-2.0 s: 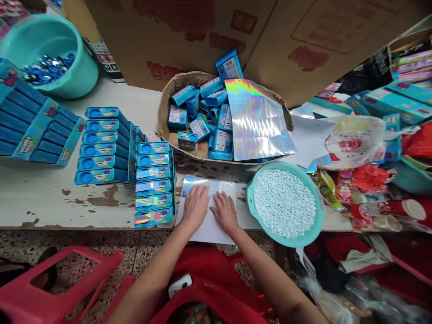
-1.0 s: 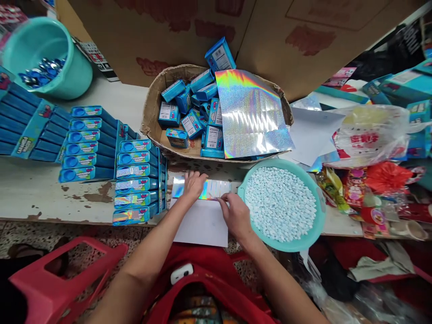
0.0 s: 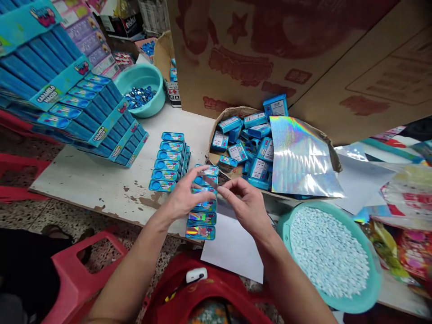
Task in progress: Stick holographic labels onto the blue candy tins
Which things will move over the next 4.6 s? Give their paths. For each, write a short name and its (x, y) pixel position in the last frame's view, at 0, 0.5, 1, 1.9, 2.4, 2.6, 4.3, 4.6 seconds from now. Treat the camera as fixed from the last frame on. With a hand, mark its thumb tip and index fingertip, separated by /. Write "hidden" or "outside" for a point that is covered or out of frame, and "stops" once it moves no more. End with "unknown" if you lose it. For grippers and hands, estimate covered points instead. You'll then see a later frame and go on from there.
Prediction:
folded holographic label sheet with white backing: (234, 239) (234, 239) (234, 239) (243, 235) (244, 237) (246, 237) (237, 237) (237, 237)
display tray of blue candy tins: (203, 202) (203, 202) (203, 202) (203, 202) (203, 202) (203, 202) hidden (173, 253)
holographic label strip: hidden hidden hidden hidden hidden (245, 228) (209, 169) hidden
left hand: (213, 192)/(208, 172) (190, 175)/(194, 171) (196, 179)/(192, 181) (244, 206)/(243, 206) (245, 206)/(244, 206) (250, 205)/(249, 203) unknown
right hand: (222, 188)/(224, 194) (207, 177)/(207, 180) (208, 175)/(216, 171) (242, 226)/(251, 215) (247, 226)/(249, 218) (266, 227)/(264, 227) unknown

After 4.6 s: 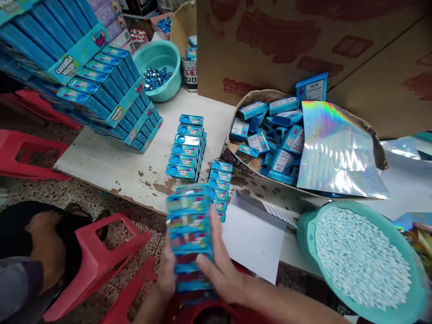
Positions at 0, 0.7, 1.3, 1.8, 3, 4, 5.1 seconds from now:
folded holographic label sheet with white backing: (255, 234) (254, 229) (259, 226) (256, 227) (263, 227) (270, 228) (257, 229)
display tray of blue candy tins: (192, 241) (143, 189) (143, 189) (143, 189) (143, 189) hidden hidden
holographic label strip: hidden hidden hidden (271, 214) (214, 215) stops
left hand: (168, 240)/(182, 216) (155, 223)/(159, 212) (267, 195)/(264, 195) (264, 195)/(263, 196) (204, 214)/(204, 211) (265, 196)/(260, 197) (226, 215)/(226, 217)
right hand: (201, 251)/(212, 210) (256, 206)/(250, 198) (261, 206)/(279, 199) (280, 217)/(277, 215) (220, 214)/(228, 214) (258, 206)/(270, 196) (240, 220)/(241, 224)

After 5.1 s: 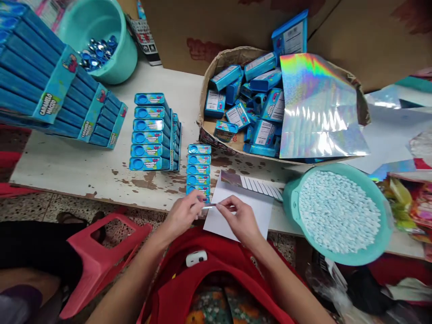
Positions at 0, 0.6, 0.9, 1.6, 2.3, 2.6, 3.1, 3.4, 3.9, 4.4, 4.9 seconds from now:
holographic label strip: (210, 206) (195, 190) stops
holographic label strip: hidden hidden hidden hidden (240, 194) (195, 183) (190, 179) (192, 180) (194, 178) stops
left hand: (203, 202)/(205, 202) (184, 192)/(184, 190) (197, 187)/(198, 188) (238, 174)/(237, 176) (237, 193)/(234, 204) (187, 181)/(186, 192) (173, 179)/(179, 182) (184, 178)/(183, 183) (185, 178)/(187, 184) (185, 187)/(184, 177) (234, 171)/(232, 172)
right hand: (219, 203)/(221, 207) (205, 188)/(211, 187) (249, 180)/(252, 174) (236, 190)/(241, 178) (248, 197)/(250, 202) (200, 181)/(203, 185) (199, 178)/(199, 181) (198, 180)/(197, 182) (203, 178)/(206, 173) (231, 171)/(231, 171) (238, 184)/(247, 175)

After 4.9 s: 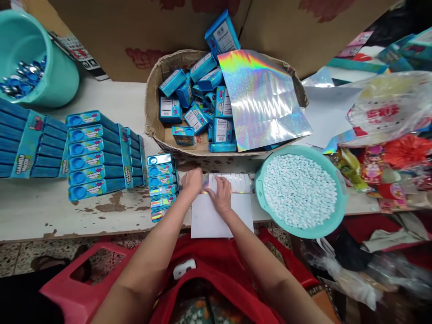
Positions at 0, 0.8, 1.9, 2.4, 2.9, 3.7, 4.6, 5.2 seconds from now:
folded holographic label sheet with white backing: (221, 205) (222, 206) (211, 210) (211, 210) (211, 210) (226, 205) (225, 207) (223, 208)
holographic label strip: hidden hidden (155, 196) (153, 182) (158, 182) (159, 189) stops
holographic label strip: hidden hidden hidden hidden hidden hidden (199, 192) (208, 198)
left hand: (201, 175)/(201, 175) (203, 176)/(203, 176) (149, 196)/(155, 191) (145, 184)/(146, 177) (150, 189)/(155, 183) (197, 173)/(197, 174) (194, 178)/(195, 177) (166, 156)/(160, 158)
right hand: (208, 186)/(215, 175) (206, 189)/(207, 177) (164, 191)/(168, 194) (158, 179)/(161, 178) (161, 180)/(168, 168) (201, 184)/(205, 172) (203, 191)/(202, 187) (213, 198)/(216, 200)

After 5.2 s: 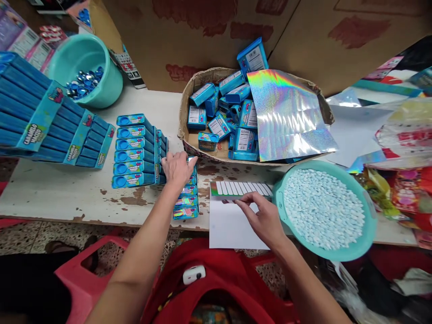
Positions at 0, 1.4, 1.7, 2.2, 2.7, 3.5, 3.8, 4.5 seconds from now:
display tray of blue candy tins: (186, 188) (187, 201) stops
holographic label strip: (232, 201) (185, 185) (185, 182) (188, 181) (188, 181) (188, 181) (188, 181) hidden
holographic label strip: hidden hidden hidden hidden hidden (218, 190) (228, 195) (195, 179)
left hand: (193, 158)/(186, 160) (172, 183)/(172, 175) (172, 183)/(173, 177) (175, 193)/(176, 188) (217, 182)/(216, 181) (215, 179)/(216, 177) (214, 178)/(217, 177) (189, 177)/(192, 177)
right hand: (240, 201)/(242, 204) (187, 182)/(189, 184) (189, 181)/(192, 179) (217, 181)/(220, 177) (224, 189)/(228, 183) (217, 195)/(216, 186) (234, 197)/(232, 196) (202, 176)/(204, 178)

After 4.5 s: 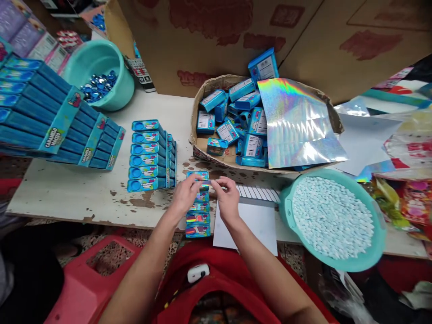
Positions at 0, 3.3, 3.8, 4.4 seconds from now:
folded holographic label sheet with white backing: (246, 219) (238, 258) (247, 304) outside
left hand: (200, 182)/(203, 182) (205, 248)/(202, 227) (204, 281)/(197, 248) outside/(222, 322)

